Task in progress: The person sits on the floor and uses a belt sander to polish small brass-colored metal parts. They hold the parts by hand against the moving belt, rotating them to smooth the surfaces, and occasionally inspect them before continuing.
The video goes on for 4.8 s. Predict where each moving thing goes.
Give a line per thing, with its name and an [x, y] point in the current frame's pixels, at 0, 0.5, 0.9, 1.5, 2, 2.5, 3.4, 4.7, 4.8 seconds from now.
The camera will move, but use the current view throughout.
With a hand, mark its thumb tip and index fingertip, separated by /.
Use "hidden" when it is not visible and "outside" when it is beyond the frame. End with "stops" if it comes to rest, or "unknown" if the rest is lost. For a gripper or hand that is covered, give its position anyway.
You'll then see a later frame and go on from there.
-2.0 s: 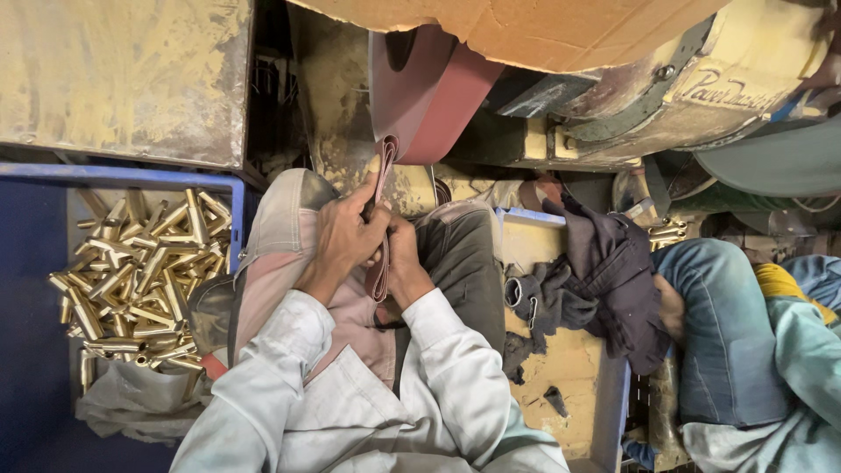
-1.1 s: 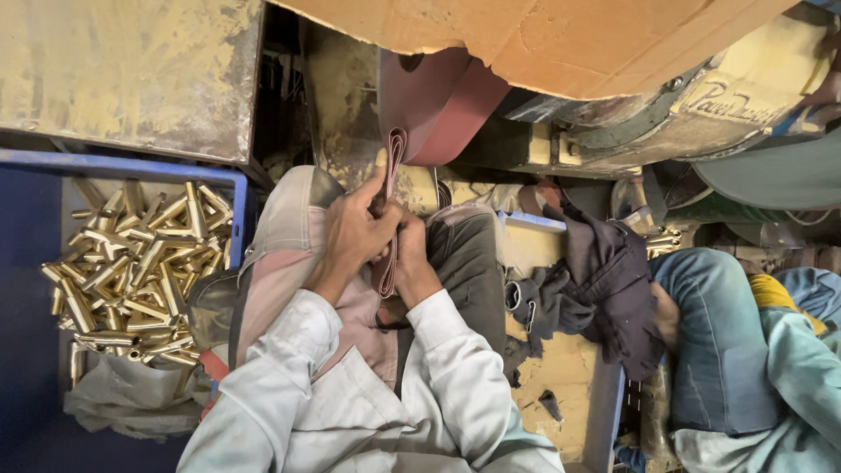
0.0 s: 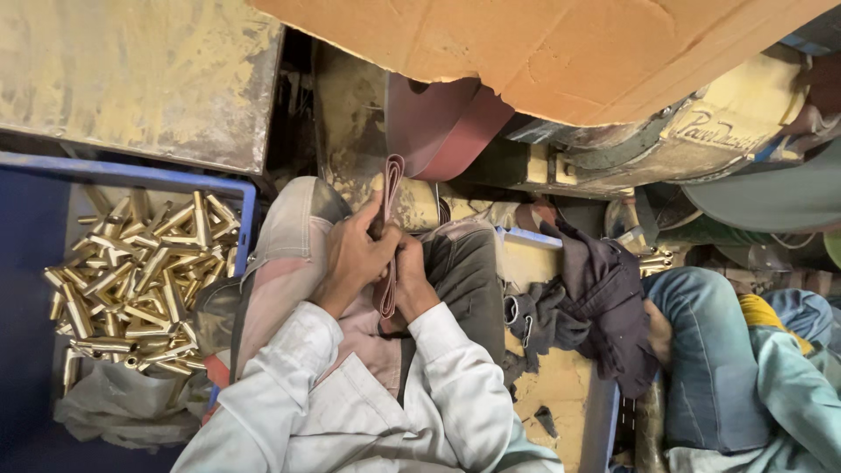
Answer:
left hand: [392, 225]/[381, 186] [393, 215]/[379, 174] [395, 216]/[390, 171] [393, 223]/[383, 182] [391, 221]/[387, 179] [391, 223]/[381, 180] [384, 229]/[383, 196] [446, 220]/[437, 180] [455, 229]/[446, 181]
right hand: [390, 223]/[379, 233] [393, 214]/[377, 222] [392, 218]/[381, 229] [394, 220]/[381, 231] [392, 219]/[379, 231] [391, 221]/[375, 228] [388, 232]/[374, 229] [408, 270]/[426, 225] [416, 278]/[431, 235]

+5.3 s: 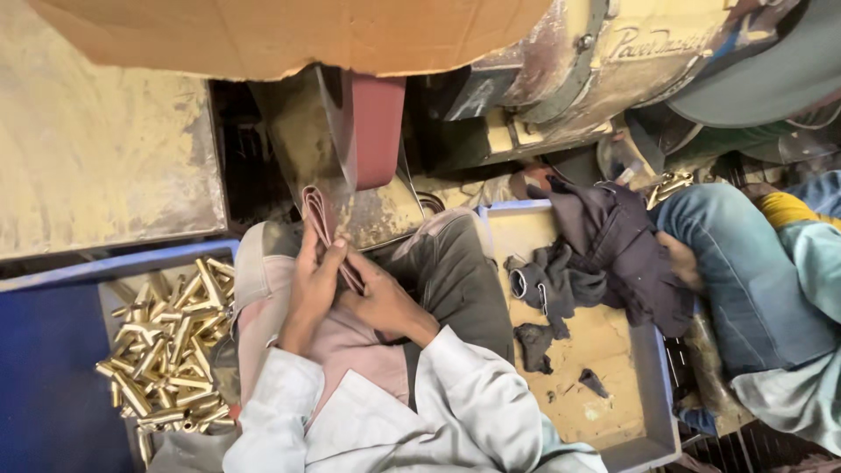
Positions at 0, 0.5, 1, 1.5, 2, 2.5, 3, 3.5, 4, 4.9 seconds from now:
folded reddish sandpaper belt: [330, 240] [338, 227] [348, 226] [349, 227] [348, 242] [329, 271] [336, 278] [322, 291] [367, 297] [352, 282]
left hand: [342, 243]/[318, 207] [350, 229]/[318, 190] [357, 227]/[334, 190] [358, 227]/[334, 191] [279, 284]/[279, 272] [324, 284]/[282, 250] [330, 287]/[288, 253] [304, 283]/[282, 255] [340, 330]/[278, 291] [336, 263]/[332, 238]
right hand: [347, 297]/[341, 245] [343, 278]/[336, 233] [355, 279]/[346, 229] [357, 277]/[347, 229] [366, 297]/[354, 234] [342, 319]/[338, 252] [349, 301]/[344, 258] [358, 307]/[349, 256] [407, 318]/[400, 268] [360, 278]/[354, 282]

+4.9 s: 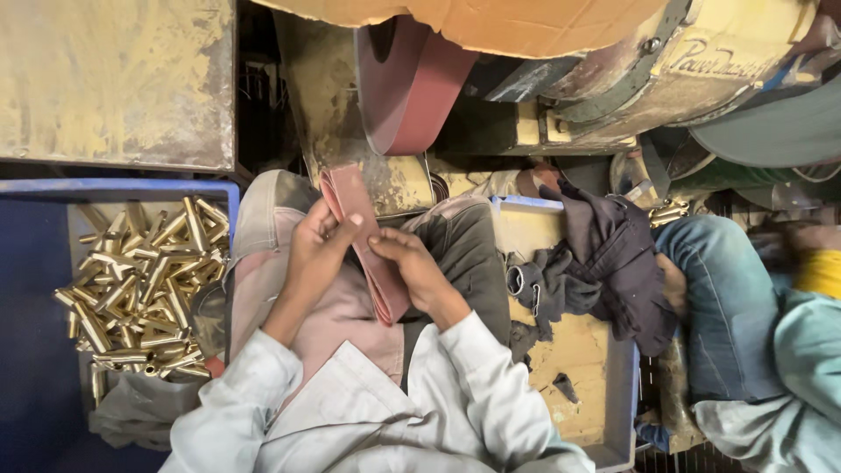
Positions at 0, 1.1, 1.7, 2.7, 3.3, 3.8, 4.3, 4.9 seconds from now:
folded reddish sandpaper belt: [365, 243] [374, 204] [376, 206] [377, 204] [379, 207] [364, 215] [364, 218] [355, 213]
left hand: [356, 219]/[355, 192] [375, 180]/[362, 160] [380, 182]/[367, 161] [382, 180]/[371, 156] [381, 182]/[372, 163] [361, 195]/[350, 172] [360, 195]/[348, 174] [346, 196]/[339, 171]
right hand: [374, 240]/[366, 243] [385, 199]/[377, 220] [386, 201]/[381, 224] [386, 198]/[379, 216] [386, 201]/[378, 219] [373, 211]/[364, 219] [372, 211]/[360, 215] [366, 215]/[357, 216]

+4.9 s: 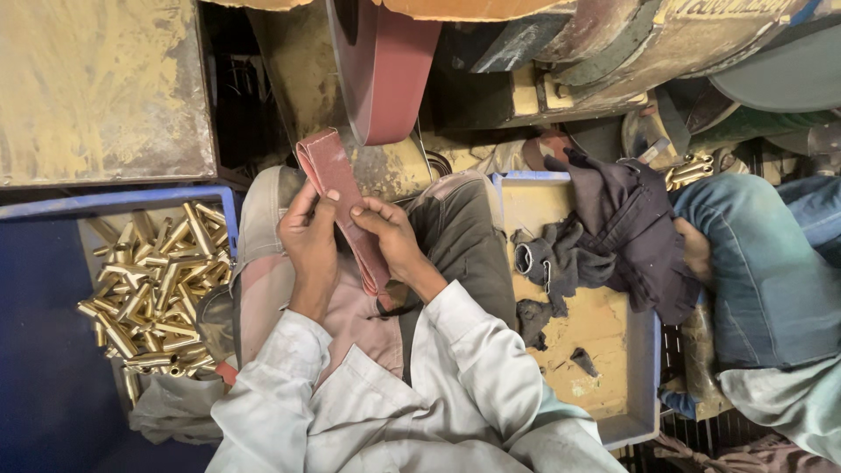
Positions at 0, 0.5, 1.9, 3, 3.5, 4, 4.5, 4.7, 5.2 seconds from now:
folded reddish sandpaper belt: [344, 210] [335, 206] [365, 208] [362, 199] [361, 197] [356, 201] [360, 210] [359, 201] [363, 210]
left hand: [331, 195]/[323, 169] [315, 200]/[323, 173] [365, 198]/[355, 164] [365, 187]/[346, 154] [364, 185]/[354, 152] [356, 189]/[348, 156] [360, 200]/[350, 164] [358, 191]/[344, 153] [360, 200]/[353, 162]
right hand: [356, 212]/[348, 213] [348, 217]/[347, 216] [370, 202]/[359, 216] [369, 194]/[358, 212] [369, 191]/[367, 217] [362, 197]/[357, 216] [369, 204]/[362, 223] stops

